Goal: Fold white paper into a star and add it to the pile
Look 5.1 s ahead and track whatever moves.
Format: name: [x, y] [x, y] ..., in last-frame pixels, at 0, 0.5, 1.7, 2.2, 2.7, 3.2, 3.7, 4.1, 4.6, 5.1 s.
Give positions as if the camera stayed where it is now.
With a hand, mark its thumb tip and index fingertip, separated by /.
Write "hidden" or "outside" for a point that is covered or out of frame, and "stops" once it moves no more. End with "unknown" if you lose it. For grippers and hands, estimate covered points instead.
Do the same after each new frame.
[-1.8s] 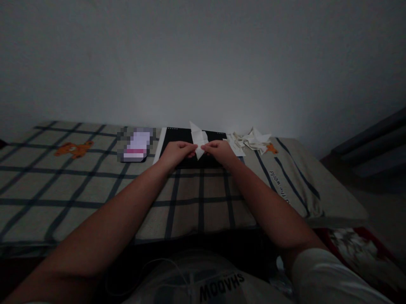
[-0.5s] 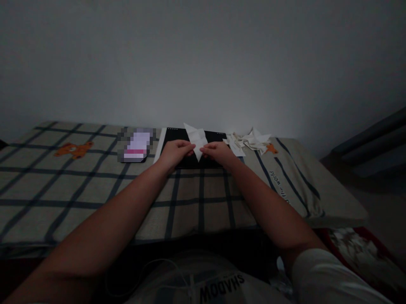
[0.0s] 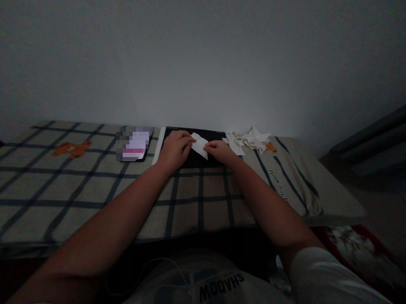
folded white paper: [199, 145] [197, 147] [195, 152] stops
left hand: [191, 145]/[195, 140] [198, 154]/[195, 145] [196, 157]/[197, 144] [198, 162]/[198, 144] [198, 169]/[199, 144] [198, 161]/[199, 149] stops
right hand: [204, 149]/[203, 152] [200, 154]/[199, 155] [198, 153]/[194, 149] [200, 157]/[195, 149] [200, 161]/[195, 150] [202, 158]/[198, 157] [204, 154]/[197, 150] [209, 152]/[204, 150] [204, 154]/[197, 149] [204, 155]/[199, 149]

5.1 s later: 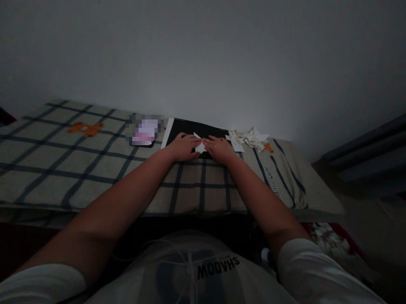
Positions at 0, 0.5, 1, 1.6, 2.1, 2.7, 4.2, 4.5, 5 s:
left hand: [200, 154]/[205, 143] [200, 153]/[204, 143] [200, 153]/[204, 143] [199, 153]/[203, 143] [200, 155]/[203, 143] [194, 149]/[202, 143] [194, 135]/[195, 137] [194, 137]/[196, 137] [195, 142]/[198, 137]

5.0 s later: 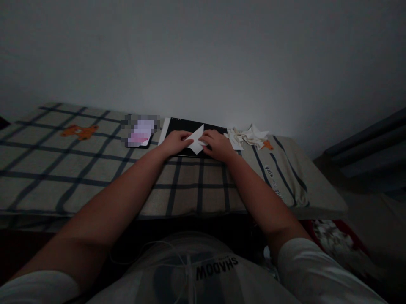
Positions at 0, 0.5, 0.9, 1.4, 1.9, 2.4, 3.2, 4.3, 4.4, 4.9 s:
left hand: [192, 142]/[195, 137] [194, 141]/[197, 136] [194, 143]/[197, 132] [195, 144]/[200, 133] [198, 143]/[200, 133] [197, 142]/[198, 132] [198, 140]/[197, 141] [199, 144]/[195, 147] stops
right hand: [204, 147]/[199, 140] [204, 144]/[200, 143] [201, 145]/[199, 145] [205, 139]/[201, 139] [205, 138]/[203, 137] [205, 138]/[204, 138] [204, 138]/[206, 139] stops

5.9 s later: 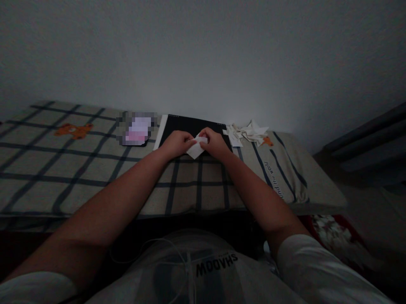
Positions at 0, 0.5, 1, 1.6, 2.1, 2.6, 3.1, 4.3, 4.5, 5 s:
folded white paper: [197, 147] [199, 145] [195, 136] [195, 132] [197, 130] [197, 130] [199, 130] [194, 127] stops
left hand: [196, 142]/[193, 145] [195, 142]/[196, 144] [188, 134]/[190, 133] [190, 135]/[191, 125] [191, 136]/[193, 123] [192, 136]/[194, 123] [193, 137]/[195, 124] [191, 133]/[189, 122] stops
right hand: [203, 144]/[199, 138] [205, 141]/[200, 135] [204, 130]/[206, 132] [202, 136]/[204, 132] [206, 134]/[208, 134] [204, 135]/[204, 130] [206, 132]/[208, 134] [195, 137]/[195, 140] [195, 138]/[195, 140] [194, 141]/[193, 144]

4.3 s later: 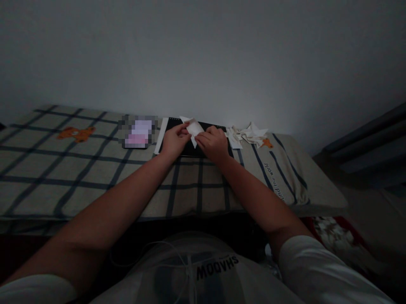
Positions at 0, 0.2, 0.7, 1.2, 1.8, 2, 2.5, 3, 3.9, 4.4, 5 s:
folded white paper: [194, 130] [194, 130] [193, 130] [193, 131] [193, 131] [193, 131] [193, 132] [191, 131] [198, 132] [198, 132] [200, 139]
left hand: [191, 136]/[190, 125] [191, 134]/[188, 124] [189, 134]/[188, 125] [190, 135]/[189, 126] [190, 135]/[189, 126] [192, 135]/[189, 126] [191, 136]/[189, 126] [191, 137]/[189, 125] [197, 139]/[196, 123] [197, 139]/[197, 125] [200, 147]/[199, 127]
right hand: [196, 140]/[196, 142] [196, 140]/[195, 143] [194, 143]/[193, 146] [194, 145]/[195, 148] [194, 146]/[195, 146] [195, 146]/[196, 147] [195, 145]/[195, 146] [193, 148]/[189, 146] [197, 140]/[199, 135] [197, 141]/[200, 141] [201, 133]/[202, 137]

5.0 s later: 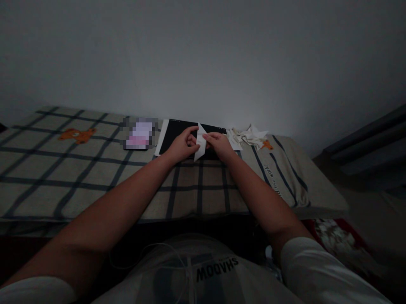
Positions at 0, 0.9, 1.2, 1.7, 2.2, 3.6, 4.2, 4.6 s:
folded white paper: [200, 141] [196, 149] [198, 149] [201, 144] [202, 143] [197, 142] [197, 139] [197, 138]
left hand: [201, 148]/[199, 129] [199, 140]/[199, 141] [202, 142]/[201, 141] [202, 148]/[203, 148] [205, 150]/[204, 148] [200, 139]/[200, 142] [199, 139]/[197, 142] [197, 138]/[196, 140]

